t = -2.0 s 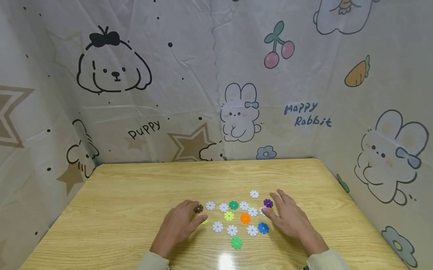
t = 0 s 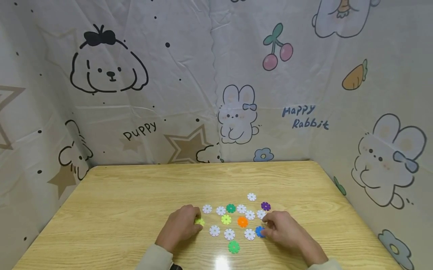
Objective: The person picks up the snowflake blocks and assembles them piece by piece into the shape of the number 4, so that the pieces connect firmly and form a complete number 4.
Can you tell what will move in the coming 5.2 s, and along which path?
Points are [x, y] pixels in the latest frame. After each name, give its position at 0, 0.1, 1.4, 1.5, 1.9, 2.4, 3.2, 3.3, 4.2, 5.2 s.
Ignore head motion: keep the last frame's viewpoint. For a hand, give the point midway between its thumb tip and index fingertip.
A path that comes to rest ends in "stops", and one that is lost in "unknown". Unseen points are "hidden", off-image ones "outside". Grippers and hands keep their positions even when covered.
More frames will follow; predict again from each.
yellow snowflake block: [200, 223] [200, 223] [199, 222] [199, 222] [199, 223] [200, 224] [205, 222] [206, 222] [211, 220] [217, 220]
blue snowflake block: [260, 232] [260, 232] [261, 231] [261, 231] [261, 231] [262, 229] [255, 222] [253, 221] [243, 218] [229, 218]
left hand: [201, 222] [201, 222] [201, 221] [202, 221] [201, 224] [202, 224] [205, 221] [206, 221] [214, 220] [218, 219]
right hand: [259, 225] [259, 226] [259, 229] [260, 229] [260, 230] [260, 228] [254, 222] [252, 220] [243, 218] [231, 218]

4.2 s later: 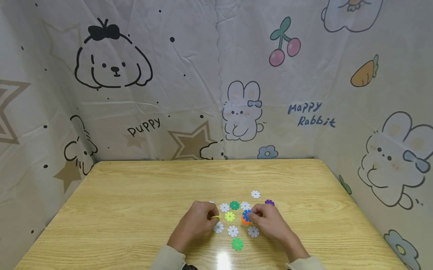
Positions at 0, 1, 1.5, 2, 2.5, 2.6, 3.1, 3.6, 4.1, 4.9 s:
blue snowflake block: [247, 215] [233, 216] [232, 217] [231, 218] [230, 218] [230, 218] [228, 218] [228, 219] [227, 220] [222, 219]
right hand: [247, 215] [235, 215] [233, 217] [233, 219] [231, 218] [231, 218] [230, 218] stops

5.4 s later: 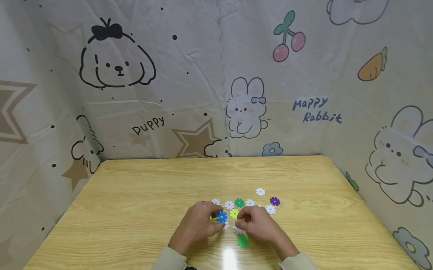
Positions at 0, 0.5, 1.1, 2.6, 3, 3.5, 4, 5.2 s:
blue snowflake block: [222, 217] [218, 217] [219, 219] [221, 220] [222, 220] [222, 221] [220, 220] [208, 219]
white snowflake block: [238, 229] [238, 229] [237, 227] [234, 214] [231, 215] [229, 217] [226, 217] [219, 218]
right hand: [235, 220] [235, 228] [237, 226] [230, 215] [229, 216] [228, 218] [225, 218] [221, 218]

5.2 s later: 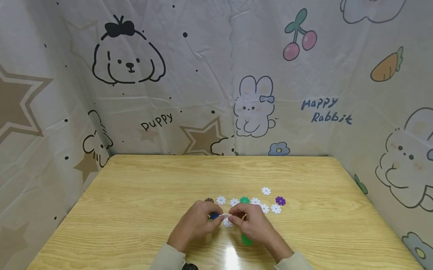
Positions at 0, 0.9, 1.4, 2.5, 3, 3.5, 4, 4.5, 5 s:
blue snowflake block: [214, 216] [207, 216] [204, 215] [207, 216] [209, 217] [211, 218] stops
white snowflake block: [225, 215] [215, 215] [212, 215] [215, 216] [217, 217] [220, 218] stops
white snowflake block: [228, 223] [228, 223] [228, 221] [236, 220] [232, 215] [229, 215] stops
left hand: [224, 215] [216, 214] [213, 213] [217, 214] [219, 216] [220, 216] [221, 217] [222, 218] [225, 214]
right hand: [227, 215] [228, 219] [228, 221] [234, 220] [232, 215] stops

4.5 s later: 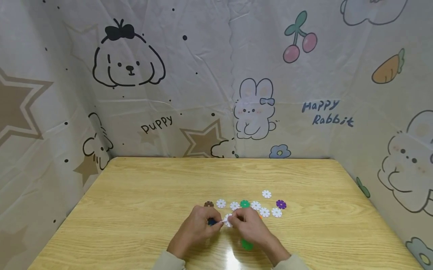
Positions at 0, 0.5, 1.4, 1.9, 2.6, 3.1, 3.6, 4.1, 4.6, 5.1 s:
light green snowflake block: [247, 245] [247, 245] [247, 245] [247, 245] [247, 245] [247, 242] [247, 238] [241, 226] [236, 219] [234, 221]
right hand: [229, 220] [229, 220] [231, 219] [241, 227] [246, 242] [247, 241] [245, 238] [240, 227] [235, 220] [234, 221]

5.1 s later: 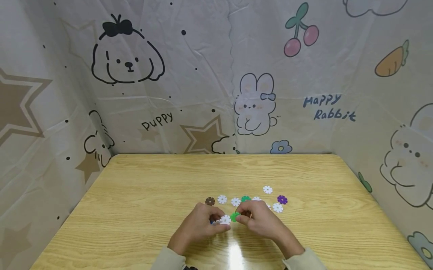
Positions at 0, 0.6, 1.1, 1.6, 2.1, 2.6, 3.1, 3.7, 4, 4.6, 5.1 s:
light green snowflake block: [235, 217] [234, 218] [233, 218] [232, 218] [231, 220] [228, 220] stops
right hand: [235, 217] [233, 219] [232, 220] [230, 221] [231, 218] [239, 213] [248, 214] [259, 222] [262, 225] stops

